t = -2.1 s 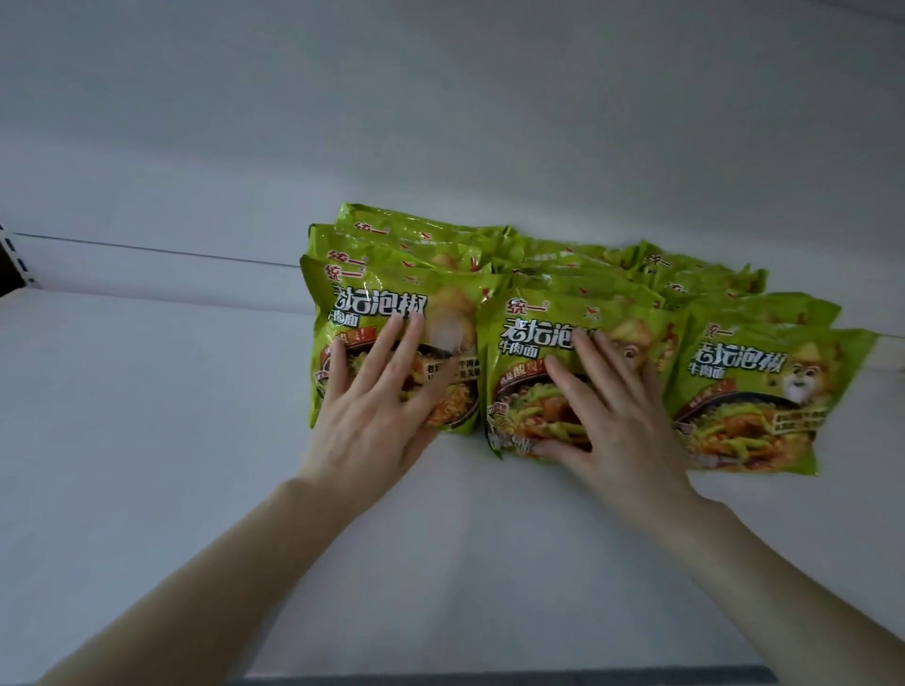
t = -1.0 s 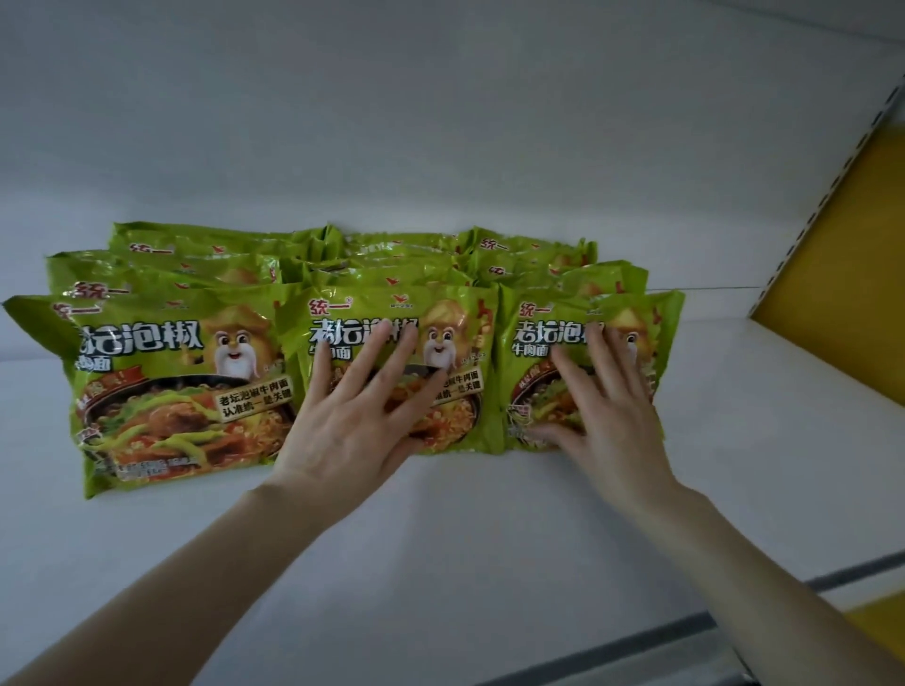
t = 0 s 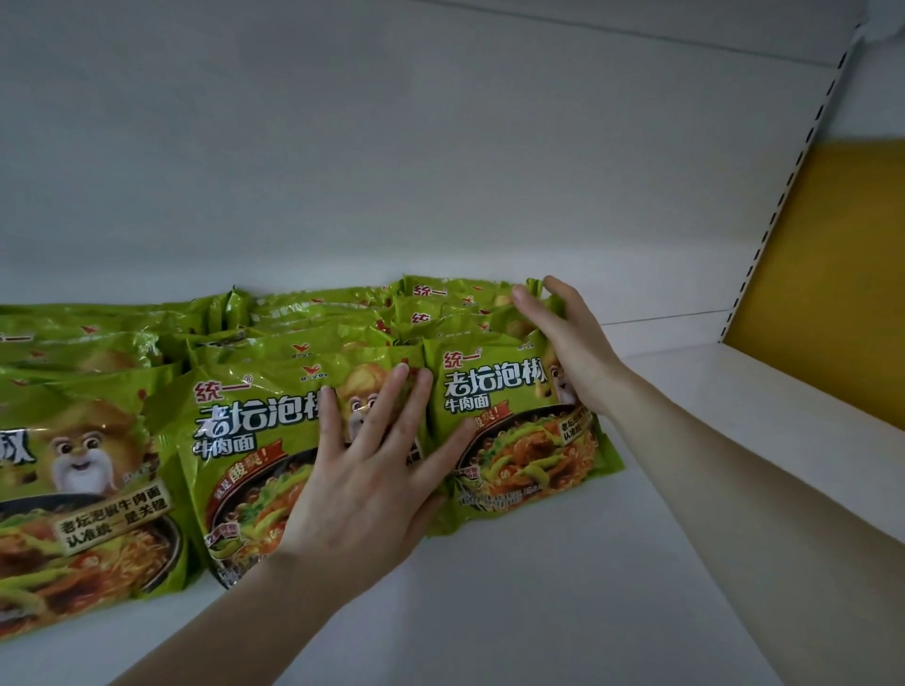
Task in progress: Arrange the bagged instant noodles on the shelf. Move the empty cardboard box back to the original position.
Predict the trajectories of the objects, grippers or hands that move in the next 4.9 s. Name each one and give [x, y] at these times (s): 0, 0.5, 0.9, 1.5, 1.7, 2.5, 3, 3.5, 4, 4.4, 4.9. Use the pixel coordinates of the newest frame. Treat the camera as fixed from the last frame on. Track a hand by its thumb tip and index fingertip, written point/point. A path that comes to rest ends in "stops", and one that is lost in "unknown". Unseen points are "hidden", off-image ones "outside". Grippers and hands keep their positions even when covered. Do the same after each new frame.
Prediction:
left hand: [443, 485]/[459, 409] [396, 512]/[402, 436] [365, 519]/[370, 444] [159, 576]/[155, 483] [154, 563]/[150, 480] outside/[175, 657] unknown
right hand: [511, 286]/[537, 273] [505, 489]/[512, 374] [498, 492]/[503, 383] [361, 543]/[313, 469] [380, 533]/[315, 468] [358, 539]/[359, 511] outside unknown

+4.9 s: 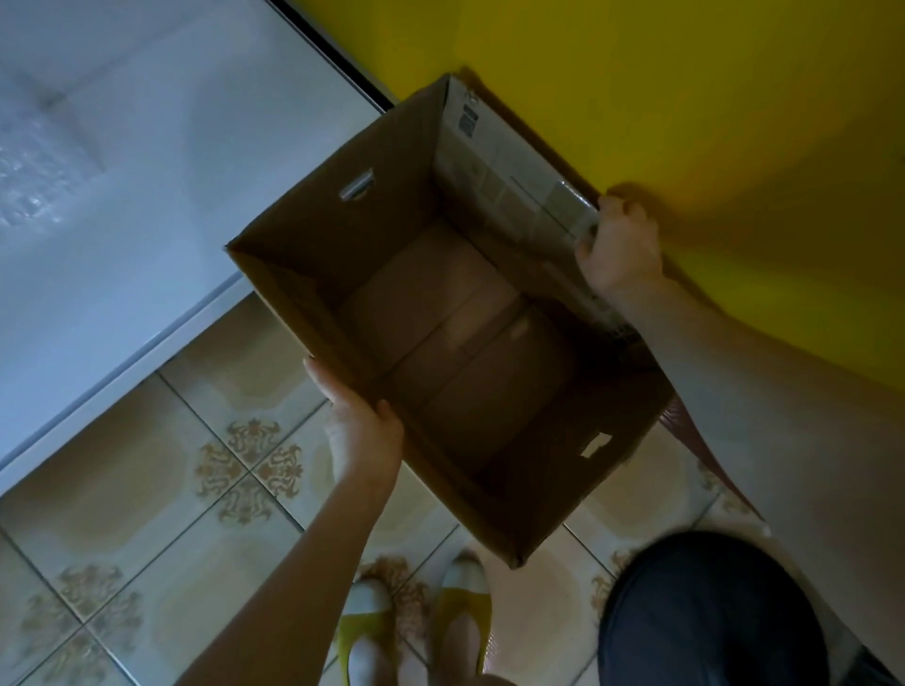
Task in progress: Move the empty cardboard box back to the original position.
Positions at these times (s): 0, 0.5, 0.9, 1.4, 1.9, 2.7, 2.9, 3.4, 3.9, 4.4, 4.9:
empty brown cardboard box: [455, 325] [419, 388] [262, 582] hidden hidden hidden hidden hidden hidden hidden hidden
left hand: [376, 404]/[304, 353] [216, 477]/[124, 368] unknown
right hand: [581, 235]/[607, 200] [642, 253]/[657, 258] [843, 220]/[833, 263] unknown

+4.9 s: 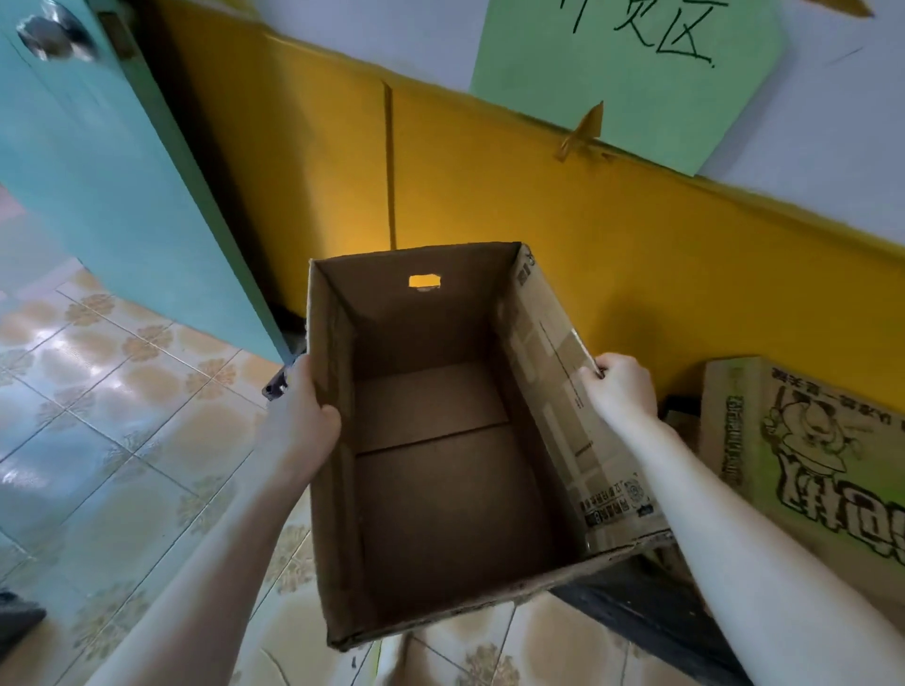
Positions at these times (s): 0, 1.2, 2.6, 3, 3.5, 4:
empty brown cardboard box: [455, 441] [493, 428] [516, 441] [517, 434] [518, 430] [517, 425]
left hand: [320, 406]/[309, 349] [435, 467]/[424, 444] [484, 496]/[456, 482] [488, 497]/[462, 480] [450, 468]/[437, 467] [419, 444]/[411, 421]
right hand: [584, 363]/[584, 375] [572, 369]/[574, 364] [560, 374]/[559, 369] [563, 383]/[567, 368] [613, 483]/[624, 468] [609, 487]/[625, 465]

